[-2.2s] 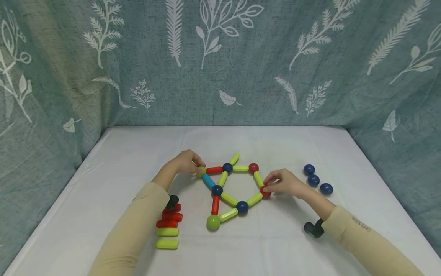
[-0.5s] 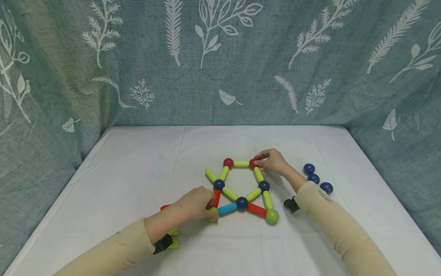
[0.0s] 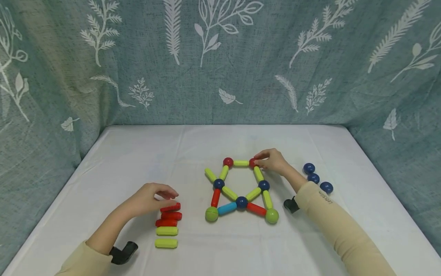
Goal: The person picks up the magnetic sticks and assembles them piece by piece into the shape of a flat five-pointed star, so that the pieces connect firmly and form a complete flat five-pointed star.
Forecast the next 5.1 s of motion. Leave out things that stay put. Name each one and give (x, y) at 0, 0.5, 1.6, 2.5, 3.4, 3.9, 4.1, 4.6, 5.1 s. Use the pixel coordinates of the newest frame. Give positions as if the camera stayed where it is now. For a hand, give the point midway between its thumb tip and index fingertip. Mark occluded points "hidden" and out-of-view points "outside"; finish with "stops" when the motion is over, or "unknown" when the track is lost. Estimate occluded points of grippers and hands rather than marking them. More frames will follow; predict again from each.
red magnetic stick: (171, 207) (170, 207) (213, 161) (215, 164) (216, 164) (235, 157) (240, 157) (248, 160) (248, 160)
left hand: (171, 199) (160, 206) (202, 161) (205, 165) (206, 208) (194, 184) (194, 176) (197, 167) (197, 166)
right hand: (245, 159) (245, 160) (246, 160) (244, 159) (244, 160) (255, 177) (256, 183) (255, 190) (263, 180)

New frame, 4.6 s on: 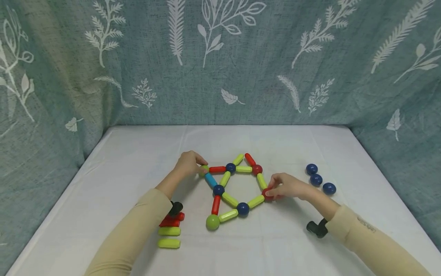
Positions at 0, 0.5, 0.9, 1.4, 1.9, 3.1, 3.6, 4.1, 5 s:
dark blue magnetic ball: (311, 169) (311, 169) (311, 169) (311, 169) (310, 168) (246, 147) (244, 150) stops
right hand: (258, 191) (266, 180) (289, 161) (297, 162) (297, 166) (236, 146) (233, 152) (238, 152) (255, 190)

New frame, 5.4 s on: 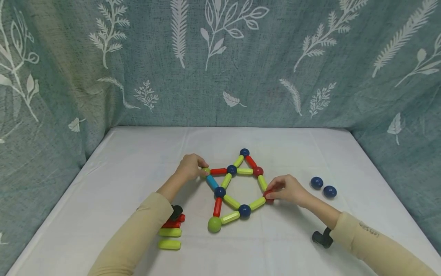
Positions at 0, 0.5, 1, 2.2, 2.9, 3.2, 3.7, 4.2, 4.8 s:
red magnetic stick: (251, 163) (233, 160) (219, 165) stops
red magnetic stick: (178, 219) (178, 219) (178, 219) (178, 219) (178, 219) (178, 219) (177, 216) (217, 158) (238, 152)
dark blue magnetic ball: (245, 153) (222, 154) (207, 165) stops
left hand: (200, 170) (197, 192) (206, 210) (206, 211) (175, 206) (167, 210) (169, 213) (206, 160) (226, 154)
right hand: (256, 191) (258, 173) (249, 163) (255, 182) stops

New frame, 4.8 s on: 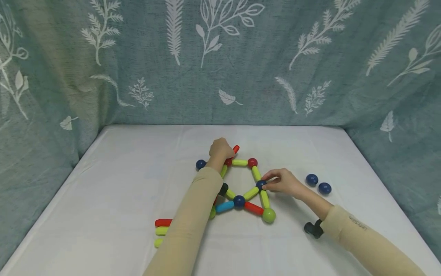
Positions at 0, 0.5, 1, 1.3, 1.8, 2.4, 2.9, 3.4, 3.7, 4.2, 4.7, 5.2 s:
red magnetic stick: (215, 164) (215, 164) (215, 164) (215, 164) (215, 164) (210, 167) (203, 183) (209, 200) (213, 205) stops
red magnetic stick: (234, 150) (235, 153) (233, 154) (233, 154) (233, 154) (227, 155) (211, 162) (204, 177) (203, 182) stops
dark blue magnetic ball: (201, 165) (201, 165) (201, 165) (201, 165) (200, 166) (196, 171) (192, 195) (205, 217) (211, 223) stops
left hand: (222, 152) (221, 153) (216, 158) (199, 162) (197, 163) (192, 170) (188, 190) (200, 211) (206, 218) (194, 214) (165, 214) (159, 220)
right hand: (253, 182) (253, 182) (252, 182) (253, 183) (257, 191) (260, 205) (265, 183) (263, 166) (261, 163) stops

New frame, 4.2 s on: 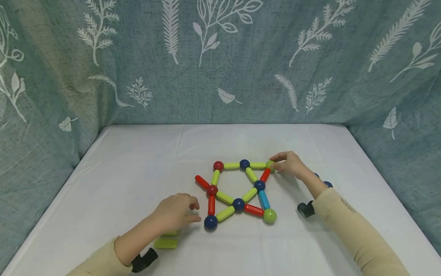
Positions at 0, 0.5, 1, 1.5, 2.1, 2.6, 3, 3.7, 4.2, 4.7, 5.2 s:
red magnetic stick: (212, 205) (212, 205) (212, 205) (212, 205) (212, 205) (212, 205) (212, 205) (212, 204) (205, 187) (211, 170) (214, 169)
red magnetic stick: (202, 182) (202, 182) (202, 182) (202, 182) (202, 182) (202, 182) (202, 182) (202, 183) (208, 164) (226, 154) (232, 156)
red magnetic stick: (167, 223) (167, 223) (166, 223) (184, 183) (206, 169) (207, 169) (207, 169) (206, 170) (217, 157) (238, 152) (245, 155)
dark blue magnetic ball: (211, 222) (211, 222) (211, 222) (211, 222) (211, 222) (211, 222) (211, 222) (211, 222) (197, 198) (198, 175) (201, 171)
left hand: (193, 214) (164, 214) (159, 220) (177, 182) (198, 168) (198, 168) (202, 185) (206, 219) (194, 198) (194, 172) (194, 168)
right hand: (261, 162) (261, 162) (260, 162) (261, 162) (260, 162) (261, 162) (260, 162) (259, 162) (266, 175) (268, 198) (263, 213)

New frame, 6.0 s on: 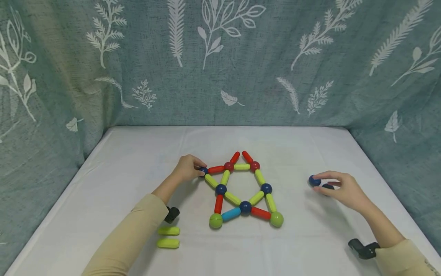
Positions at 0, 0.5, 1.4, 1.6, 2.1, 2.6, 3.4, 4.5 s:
dark blue magnetic ball: (328, 188) (328, 189) (306, 163) (288, 153) (250, 142) (240, 146) (240, 149) (240, 149)
right hand: (302, 182) (311, 183) (294, 160) (277, 152) (241, 142) (231, 145) (232, 150) (259, 198)

